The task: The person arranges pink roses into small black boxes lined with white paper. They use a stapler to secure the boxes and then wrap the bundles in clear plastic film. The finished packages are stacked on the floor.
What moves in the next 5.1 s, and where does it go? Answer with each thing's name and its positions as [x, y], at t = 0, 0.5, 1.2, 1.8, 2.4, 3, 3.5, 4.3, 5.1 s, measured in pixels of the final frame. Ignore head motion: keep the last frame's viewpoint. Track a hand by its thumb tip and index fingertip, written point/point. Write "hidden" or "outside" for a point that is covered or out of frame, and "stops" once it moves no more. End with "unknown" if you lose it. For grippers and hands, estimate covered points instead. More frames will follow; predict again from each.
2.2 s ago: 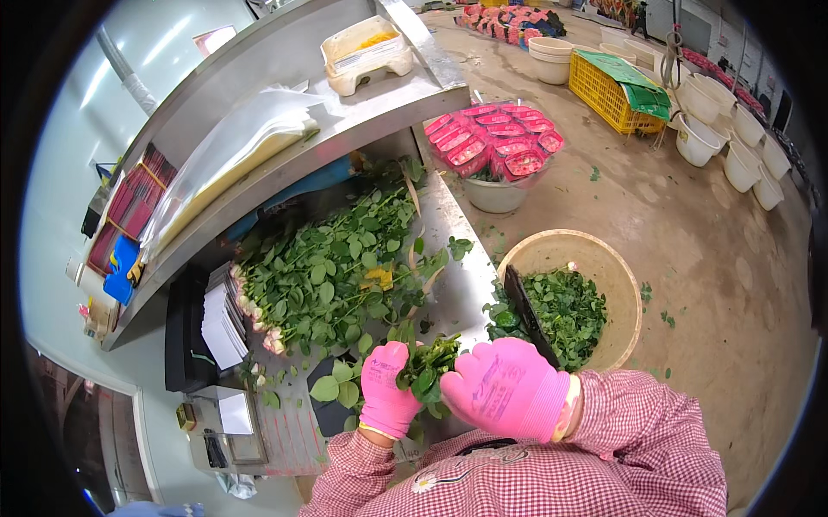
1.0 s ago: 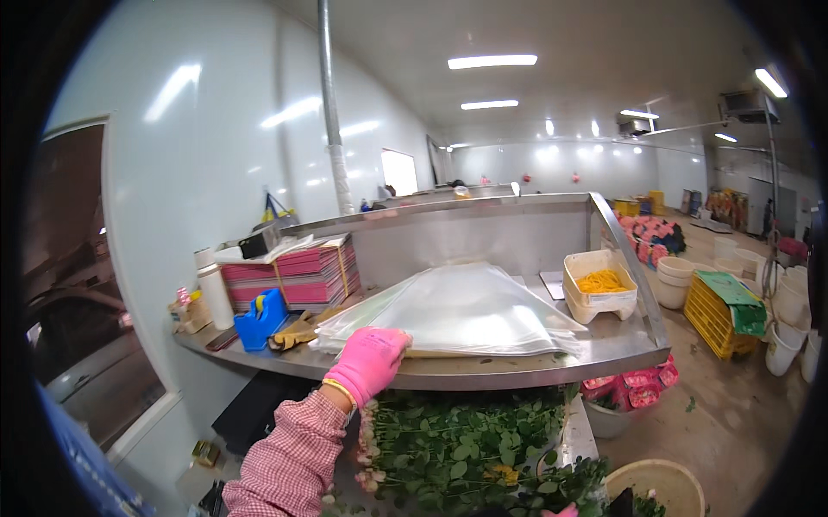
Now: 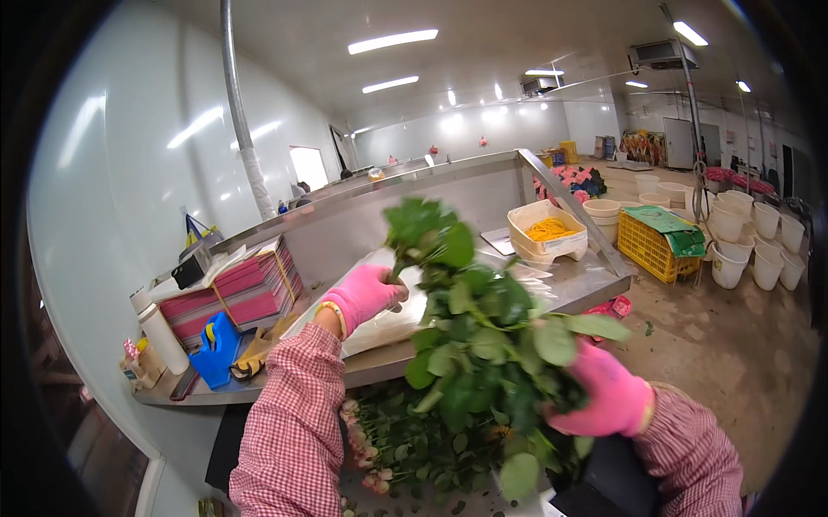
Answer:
rose bouquet in black wrapper: [524, 375] [514, 402] [560, 378] [687, 458] hidden hidden hidden hidden hidden
clear plastic sleeve: [401, 304] [447, 266] [464, 246] [659, 399] hidden hidden hidden hidden hidden
left hand: [405, 293]/[400, 295] [443, 275]/[437, 271] [502, 395]/[510, 385] outside unknown
right hand: [549, 418]/[537, 356] [496, 369]/[494, 329] [541, 385]/[542, 335] [681, 467]/[706, 423] unknown

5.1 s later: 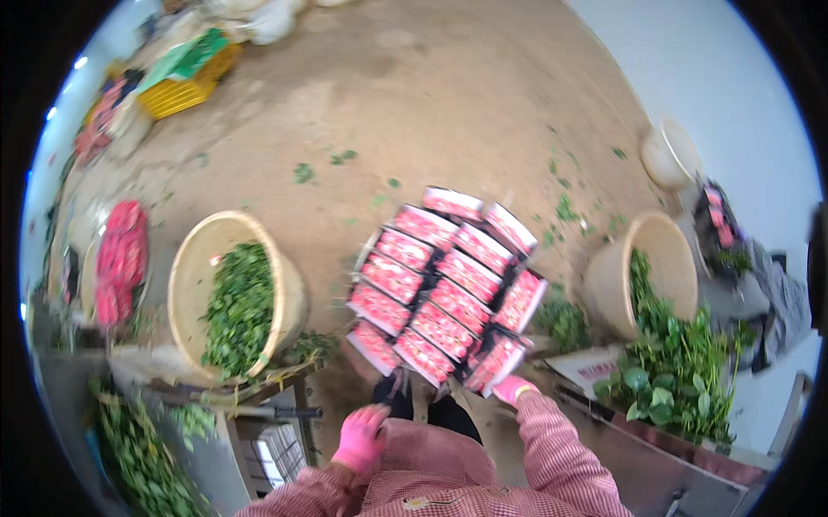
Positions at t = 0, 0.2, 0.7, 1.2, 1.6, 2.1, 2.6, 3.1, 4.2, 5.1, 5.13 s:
left hand: [383, 428]/[388, 410] [361, 481]/[353, 466] outside outside outside outside outside outside stops
right hand: [487, 386]/[491, 380] [493, 393]/[500, 387] outside/[234, 510] outside outside outside outside outside outside outside outside

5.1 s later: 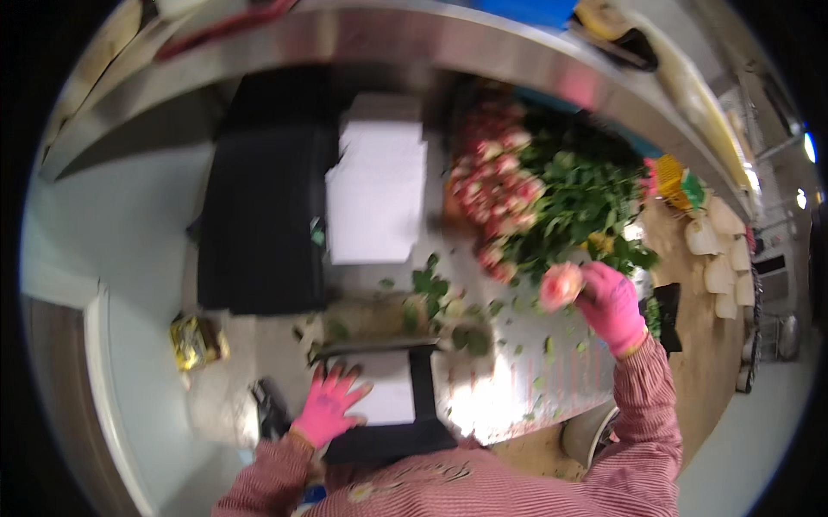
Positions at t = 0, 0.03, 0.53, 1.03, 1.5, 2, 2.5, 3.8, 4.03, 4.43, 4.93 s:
single pink rose: [576, 284] [555, 314] [467, 395] [455, 406] [455, 406] [455, 406] [455, 406] hidden hidden hidden hidden
small bunch of pink roses: hidden hidden hidden [564, 208] [584, 226] [574, 284] [687, 231] [420, 393] [433, 382] [436, 390] [436, 390]
single pink rose: hidden hidden hidden hidden hidden hidden hidden hidden hidden [544, 263] [650, 279]
left hand: [364, 422]/[368, 386] [364, 421]/[369, 386] [362, 416]/[367, 395] [368, 428]/[364, 413] [364, 430]/[362, 416] [365, 428]/[363, 417] [368, 420]/[365, 406] [378, 406]/[375, 372] [373, 406]/[372, 376] [368, 411]/[364, 383] [372, 408]/[371, 379]
right hand: [573, 296]/[572, 285] [546, 328]/[544, 316] [390, 423]/[387, 412] [556, 204]/[551, 181] [576, 219]/[574, 207] [556, 278]/[550, 272] [705, 239]/[700, 223] [405, 388]/[398, 371] [395, 366]/[397, 359] [476, 340]/[473, 329] [644, 278]/[631, 281]

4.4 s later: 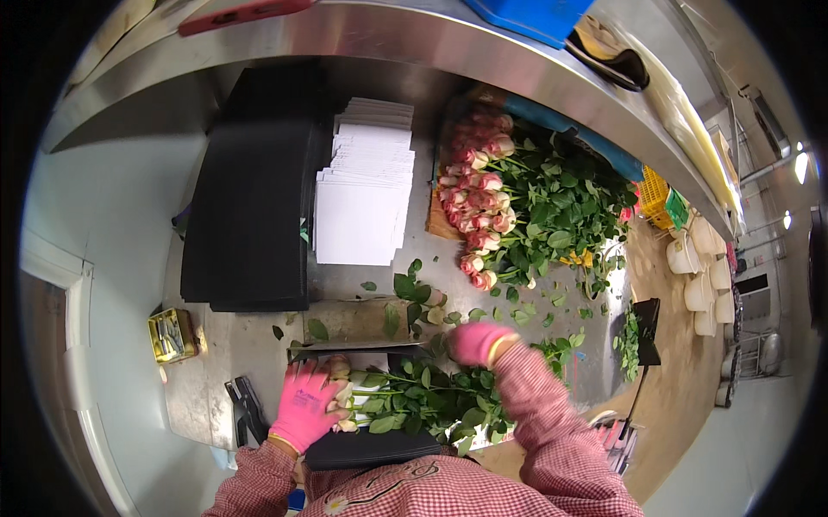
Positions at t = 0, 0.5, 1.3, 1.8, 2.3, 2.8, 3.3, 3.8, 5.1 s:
single pink rose: [524, 274] [629, 290] [405, 353] [397, 364] [397, 364] hidden hidden hidden hidden
white paper sheet: [357, 224] [357, 224] [357, 224] [357, 224] [361, 220] [409, 297] [376, 387] stops
small bunch of pink roses: hidden hidden hidden hidden hidden hidden hidden [524, 260] [545, 362]
left hand: [345, 414]/[341, 386] [350, 411]/[348, 381] [348, 406]/[348, 381] [330, 390]/[349, 380] [328, 392]/[350, 378] [327, 389]/[349, 376] [329, 393]/[338, 376] [347, 427]/[363, 403] [347, 422]/[365, 399]
right hand: [454, 347]/[451, 337] [622, 288]/[610, 291] [365, 349]/[369, 343] [385, 242]/[416, 233] [386, 237]/[409, 234] [446, 329]/[446, 303] [410, 399]/[417, 398] [510, 257]/[512, 239] [525, 375]/[499, 351]

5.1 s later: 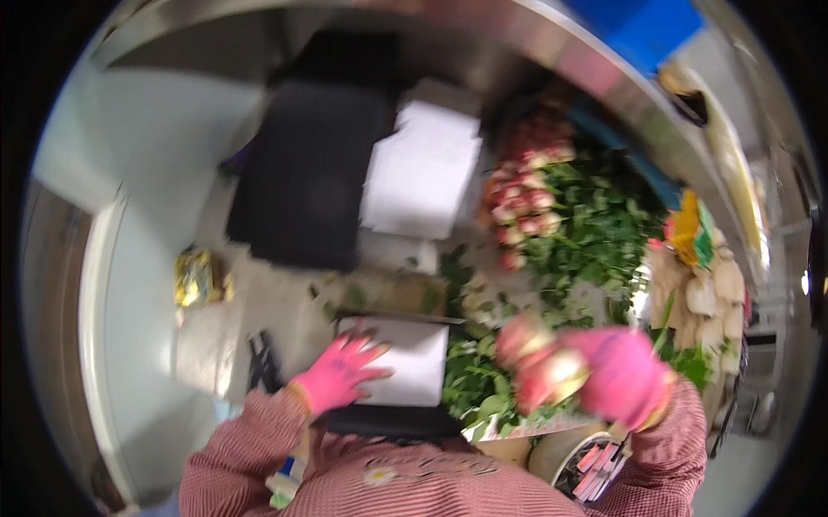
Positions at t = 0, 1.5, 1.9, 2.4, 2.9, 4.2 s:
small bunch of pink roses: [582, 364] [447, 404] stops
small bunch of pink roses: hidden [565, 239] [560, 237] [596, 286] [655, 288] [451, 378]
left hand: [369, 393]/[393, 372] [371, 398]/[374, 379] [370, 396]/[375, 377] [370, 397]/[375, 377] [374, 395]/[379, 376] [379, 388]/[385, 356]
right hand: [566, 372]/[547, 345] [555, 263]/[559, 252] [508, 244]/[520, 223] [582, 274]/[585, 265] [651, 282]/[654, 268] [553, 286]/[554, 283]

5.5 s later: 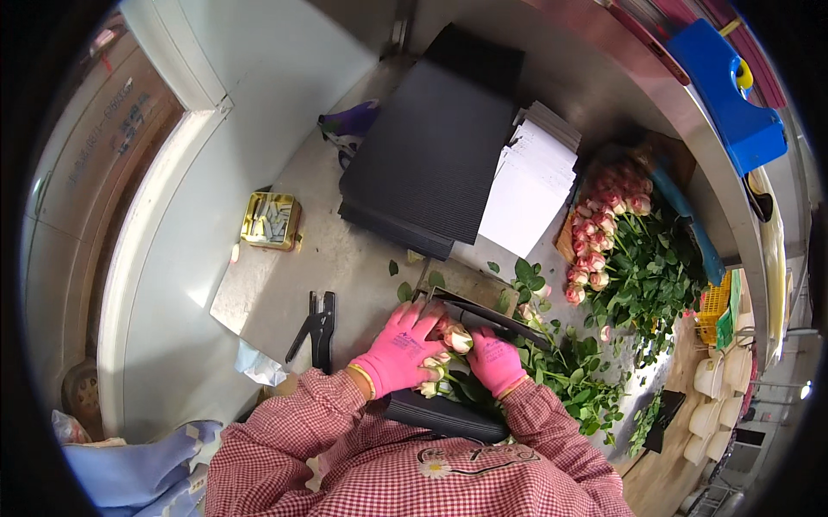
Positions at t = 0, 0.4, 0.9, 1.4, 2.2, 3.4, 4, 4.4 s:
black corrugated sheet: [442, 411] [442, 411] [442, 411] [442, 411] [442, 411] [442, 411] [451, 388] [453, 366]
single pink rose: [511, 355] [512, 338] [498, 354] [481, 368] [481, 368] hidden hidden hidden
white paper sheet: [520, 211] [520, 211] [520, 211] [520, 211] [509, 210] [450, 350] [454, 311] [454, 311]
left hand: [437, 373]/[438, 345] [437, 370]/[448, 343] [422, 358]/[443, 341] [420, 356]/[439, 346] [414, 357]/[440, 346] [434, 375]/[469, 358] [453, 353]/[475, 333] [423, 350]/[406, 337]
right hand: [469, 352]/[469, 333] [476, 331]/[475, 318] [493, 345]/[493, 335] [676, 392]/[678, 391] [527, 225]/[544, 232] [489, 378]/[498, 378] [471, 364]/[471, 353] [463, 342]/[466, 329]

